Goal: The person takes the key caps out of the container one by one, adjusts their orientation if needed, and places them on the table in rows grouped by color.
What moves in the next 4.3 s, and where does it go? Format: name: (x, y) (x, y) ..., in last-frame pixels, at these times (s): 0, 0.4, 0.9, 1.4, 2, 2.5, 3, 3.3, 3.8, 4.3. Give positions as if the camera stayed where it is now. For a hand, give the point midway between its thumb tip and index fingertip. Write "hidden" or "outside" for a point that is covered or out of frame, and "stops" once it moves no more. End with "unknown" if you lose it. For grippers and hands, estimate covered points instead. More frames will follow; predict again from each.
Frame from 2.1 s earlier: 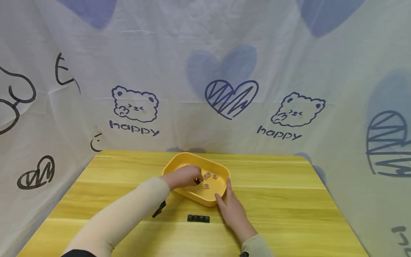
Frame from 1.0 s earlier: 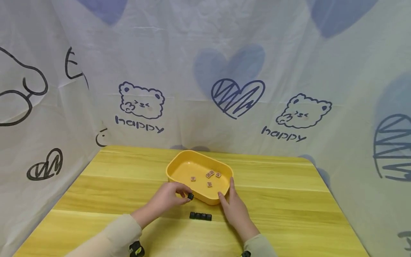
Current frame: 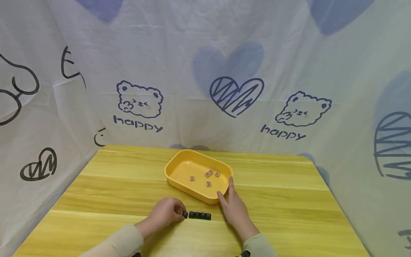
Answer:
left hand: (185, 212) (186, 211) (187, 210) (188, 196) (191, 176) (193, 176) (194, 178) (194, 178) (197, 177) (199, 178)

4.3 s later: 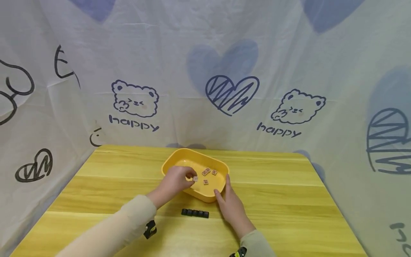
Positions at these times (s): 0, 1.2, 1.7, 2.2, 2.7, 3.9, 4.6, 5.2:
pale pink keycap: (195, 178) (205, 217) (206, 222) stops
pale pink keycap: (205, 182) (205, 182) (205, 182) (205, 182) (205, 182) (205, 182) (205, 180) (197, 177)
left hand: (195, 177) (205, 214) (206, 219) (205, 219) (206, 208) (206, 182) (204, 181) (201, 179)

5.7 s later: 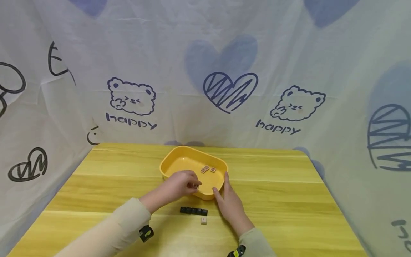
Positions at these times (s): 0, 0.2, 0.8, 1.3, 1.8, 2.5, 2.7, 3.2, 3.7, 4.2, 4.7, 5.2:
pale pink keycap: (195, 186) (197, 192) (195, 207) (198, 215) (198, 220) stops
left hand: (199, 185) (199, 192) (197, 204) (197, 211) (197, 215) (196, 215) (197, 215) (200, 194) (200, 175) (201, 172) (203, 171) (200, 176)

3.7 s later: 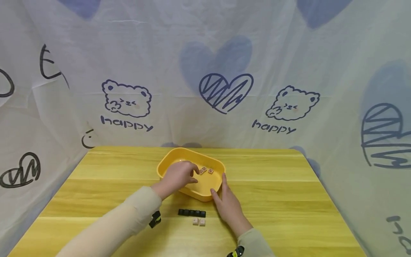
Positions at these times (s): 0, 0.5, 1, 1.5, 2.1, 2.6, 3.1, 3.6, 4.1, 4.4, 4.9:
pale pink keycap: (201, 172) (201, 172) (200, 171) (198, 175) (196, 180) (195, 177) (197, 184) (194, 198) (186, 207) (184, 212) (187, 218)
left hand: (197, 176) (198, 173) (200, 172) (197, 177) (195, 179) (196, 176) (197, 183) (194, 195) (190, 203) (187, 209) (189, 215)

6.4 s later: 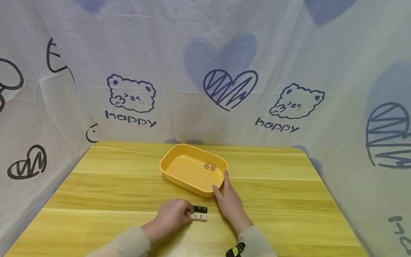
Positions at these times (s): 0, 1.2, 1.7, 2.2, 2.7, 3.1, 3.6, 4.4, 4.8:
pale pink keycap: (206, 166) (206, 166) (206, 166) (206, 168) (202, 173) (202, 171) (201, 176) (189, 201) (185, 212)
left hand: (192, 213) (202, 172) (205, 172) (207, 172) (201, 174) (203, 173) (202, 174) (190, 198) (185, 208)

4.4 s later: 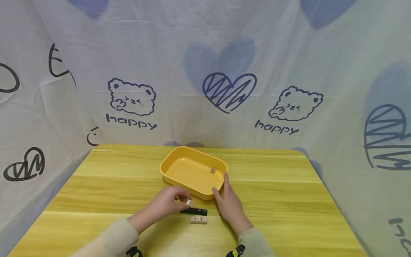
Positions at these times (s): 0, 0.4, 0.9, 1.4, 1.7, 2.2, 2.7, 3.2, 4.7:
pale pink keycap: (189, 203) (185, 214) (186, 219) stops
pale pink keycap: (213, 171) (213, 171) (213, 171) (213, 171) (213, 171) (213, 171) (213, 171) (213, 171) (207, 177)
left hand: (191, 200) (185, 210) (186, 215) (187, 215) (188, 215) (197, 199) (203, 175) (205, 169) (205, 177)

